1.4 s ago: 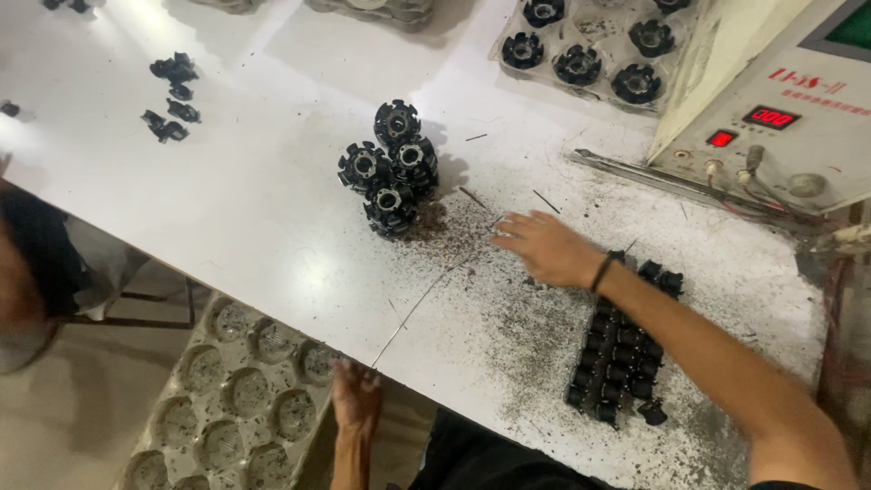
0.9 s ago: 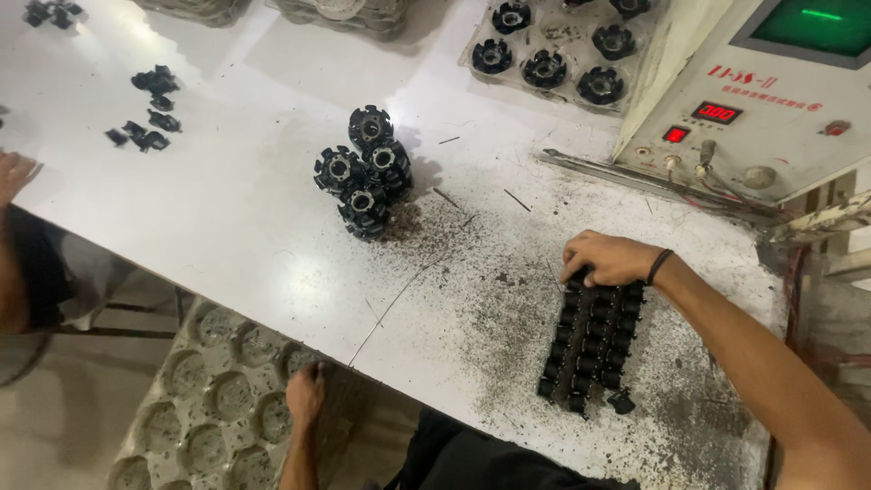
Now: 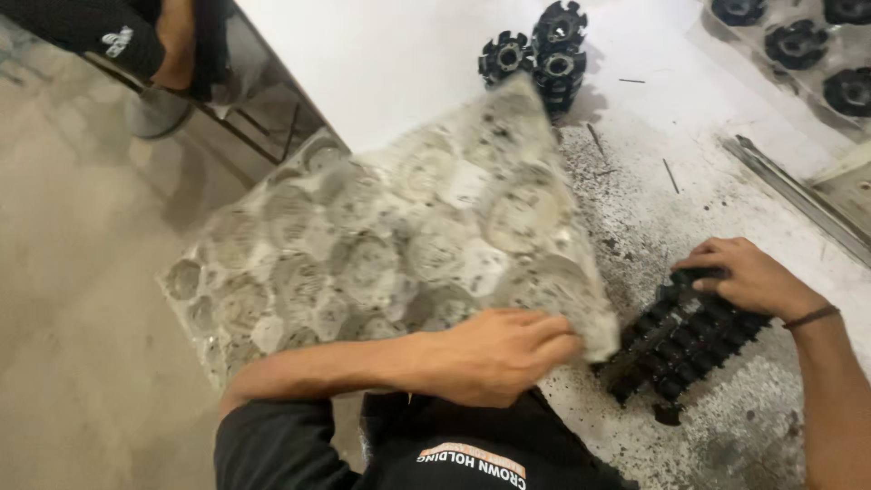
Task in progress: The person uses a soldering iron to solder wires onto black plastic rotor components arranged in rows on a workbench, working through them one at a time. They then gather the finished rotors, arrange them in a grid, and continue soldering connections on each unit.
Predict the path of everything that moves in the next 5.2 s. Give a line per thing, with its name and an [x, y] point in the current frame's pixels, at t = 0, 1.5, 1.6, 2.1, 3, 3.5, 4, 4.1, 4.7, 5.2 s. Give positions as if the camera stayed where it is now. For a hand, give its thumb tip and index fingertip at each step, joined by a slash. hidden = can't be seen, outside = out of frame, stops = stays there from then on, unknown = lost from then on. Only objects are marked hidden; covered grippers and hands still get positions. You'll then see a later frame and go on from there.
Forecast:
clear plastic compartment tray: [388, 252] [504, 219] [505, 218] [513, 219] [518, 212] [524, 206] stops
bunch of small black coils: [697, 280] [712, 199] stops
bunch of small black coils: hidden hidden hidden [667, 251] [677, 143] stops
bunch of small black coils: hidden hidden hidden hidden [721, 277] [672, 231] [667, 223] stops
bunch of small black coils: hidden hidden hidden hidden hidden hidden [691, 290] [678, 238] [618, 168] [618, 168]
bunch of small black coils: hidden hidden hidden hidden hidden [603, 355] [619, 369] [620, 370] [643, 114] [639, 91]
bunch of small black coils: hidden hidden hidden hidden hidden hidden [736, 348] [736, 348] [763, 320] [751, 308]
left hand: [525, 359]/[567, 341] [604, 161]/[639, 130] [604, 159]/[640, 129] [616, 156]/[655, 123] [617, 153]/[659, 106] [633, 257]/[652, 230] [587, 396]/[615, 365] [588, 397]/[618, 365] [678, 143]/[655, 112] [685, 226]/[679, 202]
right hand: [688, 289]/[673, 270] [694, 305]/[674, 273] [679, 325]/[645, 292] [664, 253]/[646, 236] [700, 291]/[680, 273] [694, 324]/[653, 305] [670, 303]/[659, 280] [655, 256]/[645, 232] [759, 322]/[701, 300] [740, 319]/[722, 291]

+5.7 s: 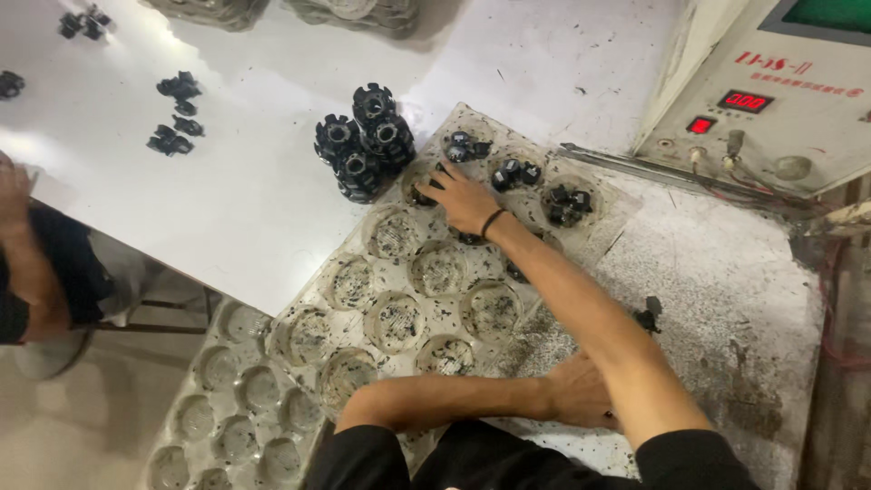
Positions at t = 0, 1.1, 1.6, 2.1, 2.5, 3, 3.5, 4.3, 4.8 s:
clear plastic compartment tray: [429, 279] [429, 279] [429, 279] [429, 279] [429, 279] [430, 278] [496, 177] outside outside
bunch of small black coils: hidden [406, 238] [399, 235] [398, 233] outside stops
bunch of small black coils: hidden hidden [436, 277] [437, 276] outside stops
bunch of small black coils: [641, 402] [641, 402] [641, 402] [593, 343] [490, 303] outside stops
left hand: [628, 432]/[644, 380] [427, 241]/[409, 231] [433, 254]/[405, 220] [428, 250]/[403, 219] [303, 325]/[254, 314] [340, 385]/[334, 352] [463, 260]/[476, 257] [569, 53]/[565, 72] [478, 83]/[447, 56]
right hand: [450, 204]/[409, 180] [518, 282]/[490, 282] [544, 336]/[515, 310] [571, 344]/[574, 342] [491, 320]/[489, 298] [562, 242]/[568, 220] [590, 99]/[599, 95] [590, 194]/[606, 164] [591, 197]/[606, 170]

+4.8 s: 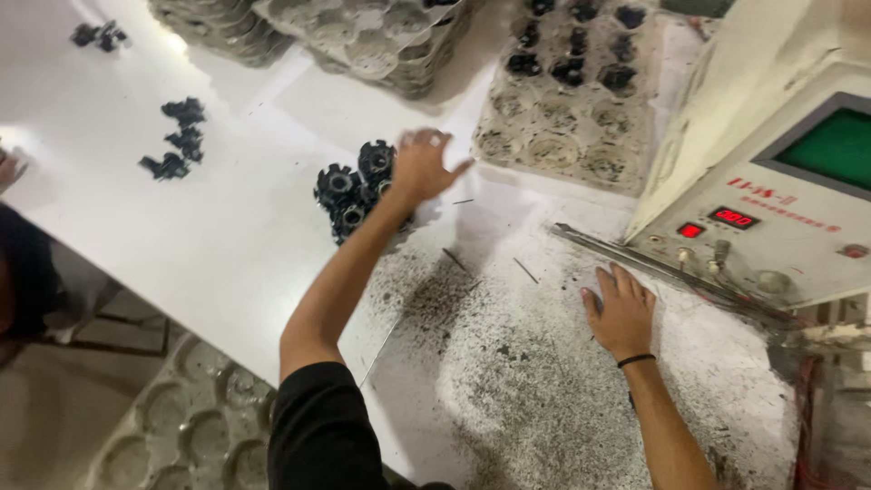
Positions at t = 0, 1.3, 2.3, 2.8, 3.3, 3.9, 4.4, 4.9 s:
black toothed rotor: hidden [539, 319] [656, 376] [677, 356] stops
black toothed rotor: hidden hidden outside [663, 411] stops
black toothed rotor: [378, 159] [557, 284] [561, 287] [561, 287] [566, 286] outside [647, 469] [650, 443]
black toothed rotor: hidden hidden [523, 345] [523, 345] [523, 345] [523, 345] [523, 345] [581, 474]
black toothed rotor: [352, 219] [476, 327] stops
left hand: [481, 162]/[454, 131] [541, 294]/[556, 278] [612, 451]/[634, 446] [666, 374]/[679, 354] [572, 310]/[574, 271] [619, 478]/[634, 454] [592, 396]/[597, 360] [564, 482]/[582, 473]
right hand: [579, 285]/[595, 260] [543, 366]/[534, 329] [639, 447]/[642, 412] [629, 416]/[654, 410] [638, 430]/[657, 411] outside/[643, 489] outside/[645, 481] [648, 482]/[661, 458]

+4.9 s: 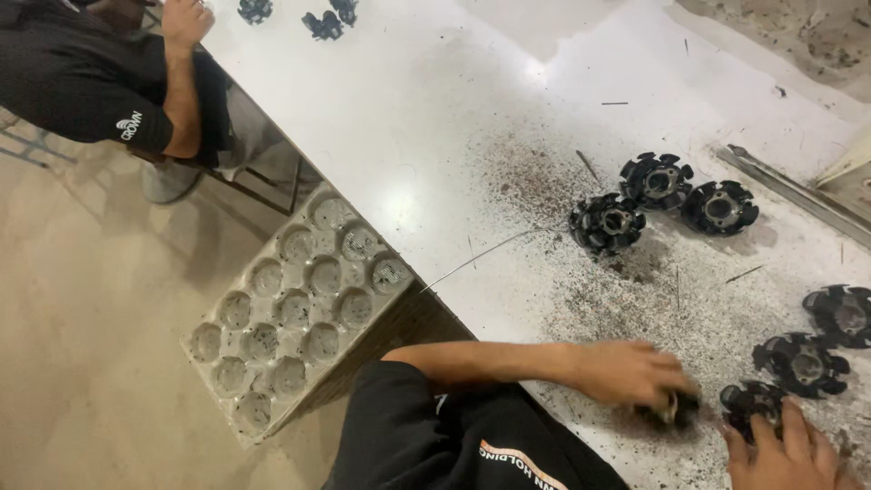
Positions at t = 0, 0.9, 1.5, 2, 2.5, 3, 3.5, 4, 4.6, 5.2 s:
black toothed rotor: [755, 408] [763, 429] [772, 426] stops
black toothed rotor: [670, 404] [711, 478] [726, 464] [738, 480] stops
black toothed rotor: [608, 223] [608, 223] [657, 317] [741, 309] [769, 298] [776, 293] stops
black toothed rotor: hidden hidden [595, 237] [622, 268] [709, 354] [734, 338] stops
black toothed rotor: hidden hidden hidden [595, 226] [595, 226] [600, 230] [697, 393] [700, 386] [699, 383] [709, 390]
black toothed rotor: [719, 208] [719, 208] [719, 208] [719, 208] [719, 208] [719, 208] [719, 208] [721, 218] [614, 272] [653, 438]
left hand: [645, 408]/[668, 407] [718, 450]/[751, 434] [637, 347]/[654, 320] [618, 304]/[614, 278] [726, 325]/[753, 301] [600, 264]/[593, 234] [672, 382]/[694, 363] [716, 260]/[711, 226] [584, 307]/[593, 278] [635, 408]/[668, 392]
right hand: [737, 443]/[762, 427] outside [689, 450]/[724, 442] [704, 330]/[733, 327] [672, 371]/[704, 365] [687, 366]/[726, 350] [652, 418]/[683, 394] [640, 408]/[677, 397] [646, 405]/[681, 396] [601, 456]/[636, 453]

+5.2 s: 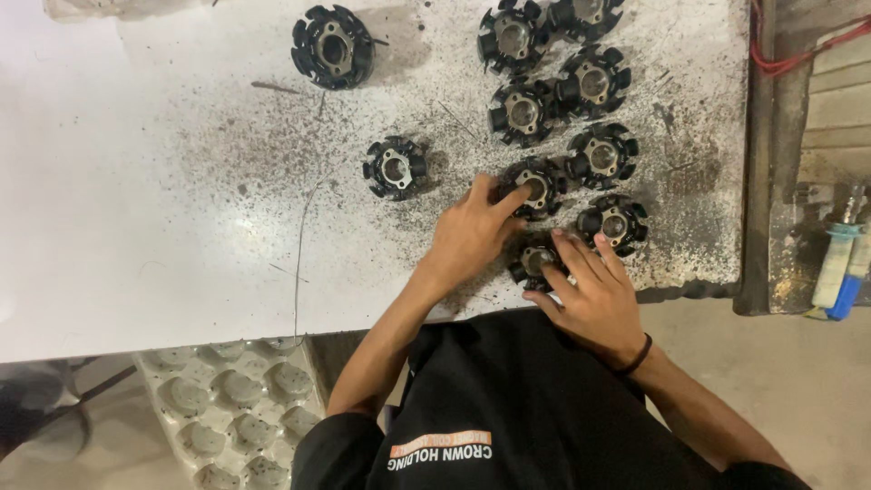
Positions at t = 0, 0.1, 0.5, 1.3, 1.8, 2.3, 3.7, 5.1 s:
black toothed rotor: [395, 167] [395, 167] [428, 162] [442, 54] [439, 54] [443, 71] stops
black toothed rotor: [332, 46] [332, 46] [332, 46] [423, 137] [448, 138] [451, 129] stops
black toothed rotor: hidden hidden hidden [322, 60] [322, 60] [336, 87] [463, 200] [465, 204]
left hand: [519, 229]/[526, 193] [516, 221]/[521, 183] [435, 194]/[427, 168] [413, 168]/[420, 140] [454, 93]/[447, 58] [381, 117]/[353, 114] [461, 242]/[460, 211] unknown
right hand: [529, 293]/[547, 263] [525, 287]/[548, 263] [498, 219]/[496, 187] [454, 99]/[460, 68] [447, 173]/[464, 142] [459, 169]/[467, 133] [479, 309]/[484, 268] [524, 297]/[539, 270]

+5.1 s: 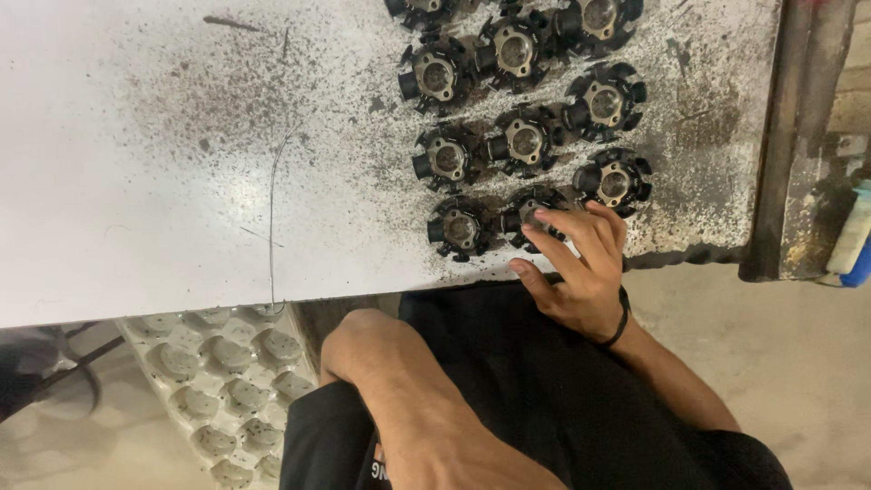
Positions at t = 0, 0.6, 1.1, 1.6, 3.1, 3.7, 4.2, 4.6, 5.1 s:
thin solder wire: [271, 211] [271, 211] [271, 211] [275, 258] [336, 271] [348, 286] [357, 288] [354, 289] [351, 283]
soldering iron with white and teal handle: [853, 231] [853, 231] [853, 231] hidden [595, 271] [560, 295] stops
right hand: [511, 259]/[528, 230] [514, 258]/[529, 227] [735, 224]/[750, 213] [826, 261]/[825, 256] [604, 280]/[586, 247] [548, 295]/[546, 271] [543, 293]/[541, 268] [550, 288]/[547, 264] [548, 288]/[545, 265]

